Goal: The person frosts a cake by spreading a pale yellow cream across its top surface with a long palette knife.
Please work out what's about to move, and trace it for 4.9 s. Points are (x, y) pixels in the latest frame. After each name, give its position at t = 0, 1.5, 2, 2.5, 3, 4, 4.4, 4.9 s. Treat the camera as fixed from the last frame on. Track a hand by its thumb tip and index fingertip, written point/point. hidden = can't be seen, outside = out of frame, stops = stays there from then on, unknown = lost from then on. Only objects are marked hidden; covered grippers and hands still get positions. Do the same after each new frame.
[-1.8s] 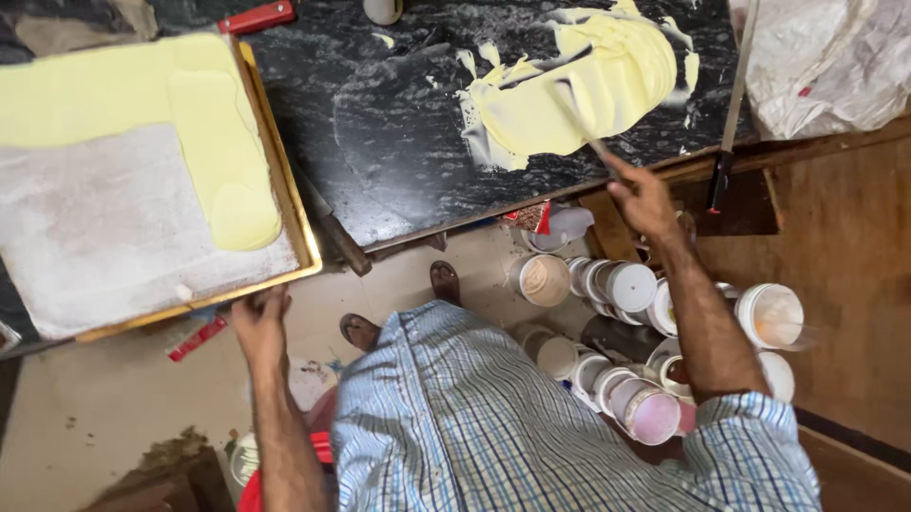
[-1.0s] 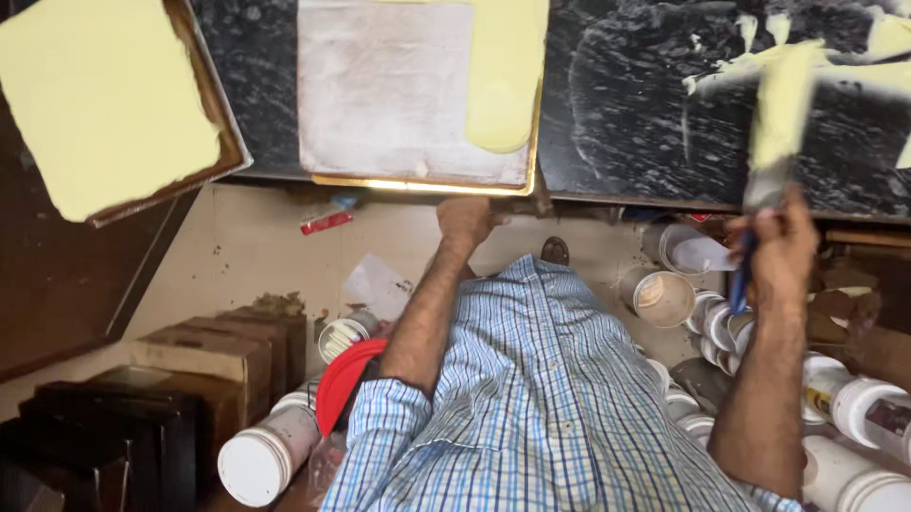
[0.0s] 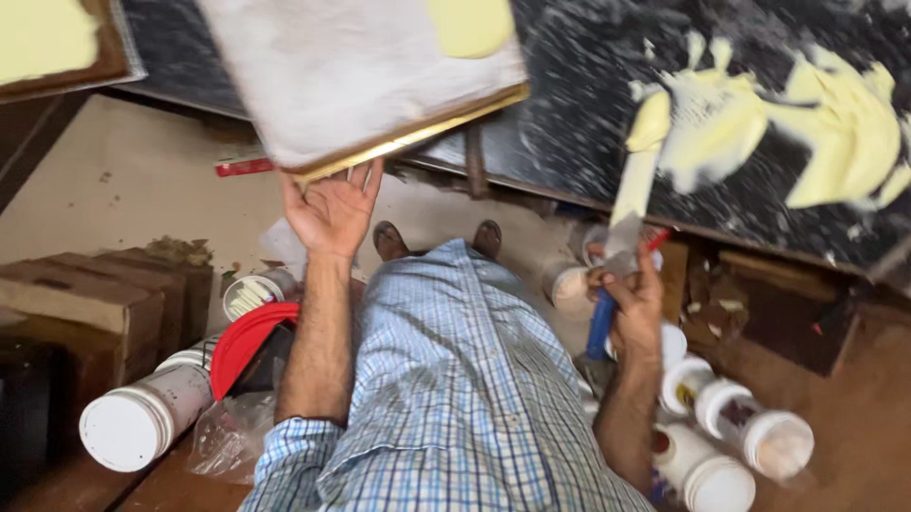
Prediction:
long palette knife with blue handle: (625, 225) (685, 126) (687, 192) (552, 132) (466, 159) (541, 158) (715, 218) (766, 173)
square cake on gold board: (356, 31) (383, 32) (334, 40) (366, 45) (373, 62) (385, 37) (308, 17) (259, 30)
left hand: (277, 167)/(324, 129) (256, 142)/(290, 103) (217, 129)/(258, 84) (238, 139)/(268, 106) (262, 141)/(288, 105) (424, 203)/(411, 137) (417, 187)/(405, 148) (421, 196)/(388, 170)
right hand: (606, 276)/(634, 234) (656, 197)/(675, 155) (688, 235)/(697, 213) (563, 208)/(571, 168) (509, 219)/(484, 182) (555, 229)/(547, 182) (704, 231)/(737, 214) (741, 198)/(776, 182)

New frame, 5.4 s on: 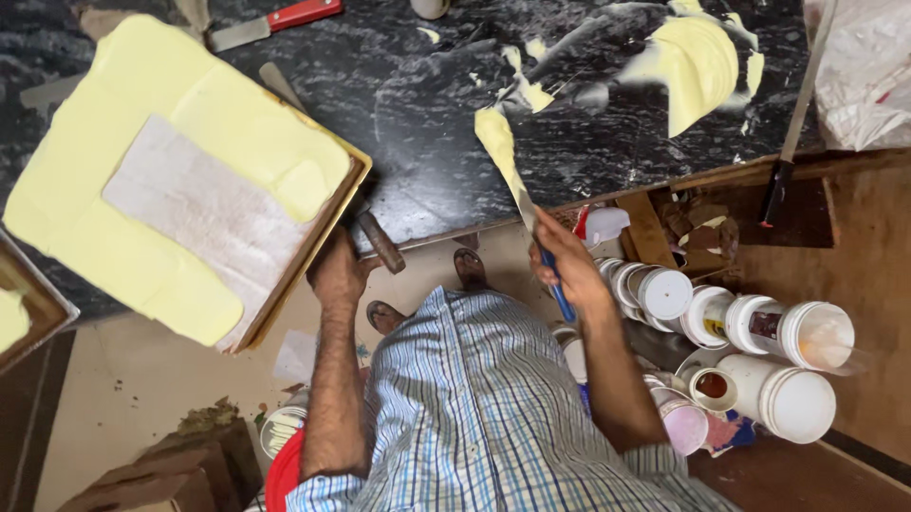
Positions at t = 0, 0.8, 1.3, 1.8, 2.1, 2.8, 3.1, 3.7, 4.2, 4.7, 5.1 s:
long palette knife with blue handle: (525, 210) (554, 221) (550, 214) (432, 167) (371, 221) (391, 256) (581, 117) (519, 204) (381, 138) (413, 121) (418, 174)
square cake on gold board: (185, 182) (190, 166) (221, 174) (240, 176) (237, 183) (253, 179) (199, 188) (204, 174) (251, 166) (283, 153) (300, 157)
left hand: (387, 262)/(343, 234) (367, 259)/(341, 239) (226, 304)/(246, 261) (158, 319)/(209, 259) (174, 311)/(208, 252) (187, 300)/(215, 247) (152, 304)/(195, 242) (161, 306)/(195, 245) (255, 296)/(241, 257) (309, 289)/(316, 248) (225, 303)/(267, 246)
right hand: (542, 232)/(538, 205) (573, 260)/(565, 245) (562, 249)/(552, 222) (463, 205)/(439, 176) (421, 259)/(393, 231) (442, 274)/(403, 262) (581, 154)/(584, 125) (528, 219)/(520, 195) (419, 186)/(387, 157) (458, 173)/(429, 138) (472, 220)/(430, 191)

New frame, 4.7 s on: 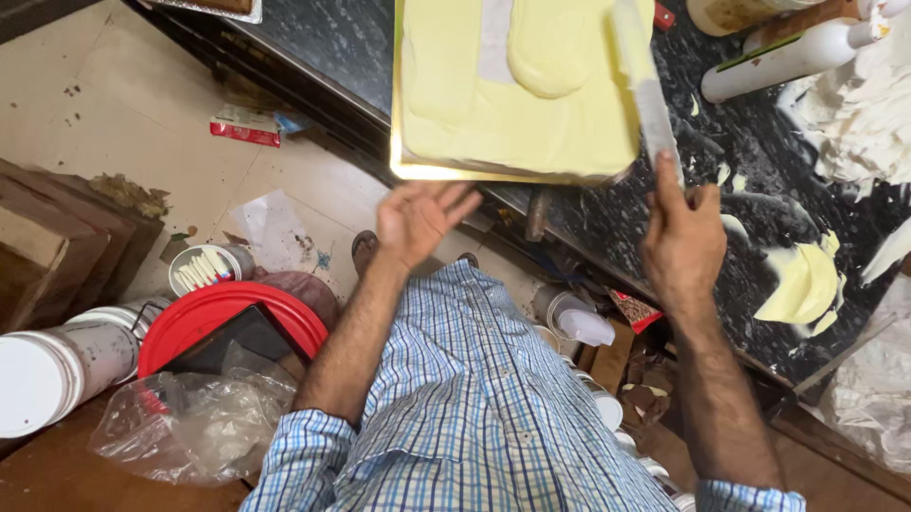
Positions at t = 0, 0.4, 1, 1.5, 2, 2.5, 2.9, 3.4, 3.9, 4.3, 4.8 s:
long palette knife with blue handle: (659, 135) (618, 174) (638, 183) (557, 201) (645, 158) (625, 154) (651, 151) (627, 148) (590, 151) (647, 141) (564, 167)
square cake on gold board: (515, 60) (516, 75) (518, 76) (510, 62) (527, 62) (526, 62) (507, 60) (519, 58) (533, 66) (519, 56) (518, 54)
left hand: (426, 184)/(446, 155) (336, 131)/(404, 115) (382, 165)/(455, 164) (399, 162)/(475, 166) (336, 121)/(424, 115) (421, 163)/(486, 170) (325, 127)/(416, 115) (410, 160)/(487, 169) (371, 128)/(447, 125) (407, 151)/(476, 162) (371, 139)/(446, 127)
right hand: (651, 200)/(657, 157) (625, 243)/(617, 195) (637, 242)/(631, 199) (571, 260)/(568, 215) (641, 215)/(654, 175) (614, 235)/(619, 194) (648, 207)/(659, 170) (615, 229)/(622, 187) (605, 209)/(608, 166) (636, 215)/(645, 174) (579, 229)/(580, 184)

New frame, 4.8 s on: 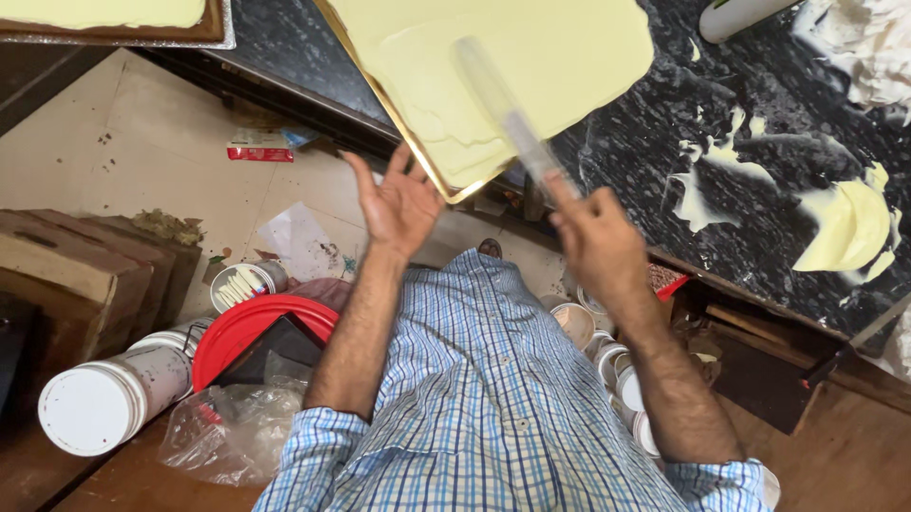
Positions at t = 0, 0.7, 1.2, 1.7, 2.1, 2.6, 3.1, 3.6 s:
long palette knife with blue handle: (535, 156) (633, 139) (497, 198) (664, 276) (764, 279) (664, 250) (684, 247) (639, 232)
square cake on gold board: (477, 46) (464, 52) (471, 53) (377, 13) (358, 1) (419, 3) (408, 9) (406, 6)
left hand: (343, 156)/(421, 130) (312, 157)/(402, 130) (341, 165)/(417, 144) (230, 156)/(303, 119) (234, 127)/(283, 81) (319, 92)/(331, 47) (254, 112)/(306, 90) (504, 189)/(473, 153)
right hand: (561, 217)/(553, 172) (631, 198)/(640, 158) (519, 285)/(527, 224) (647, 327)/(670, 303) (749, 314)/(770, 292) (657, 294)/(672, 261) (665, 290)/(685, 256) (624, 264)/(649, 249)

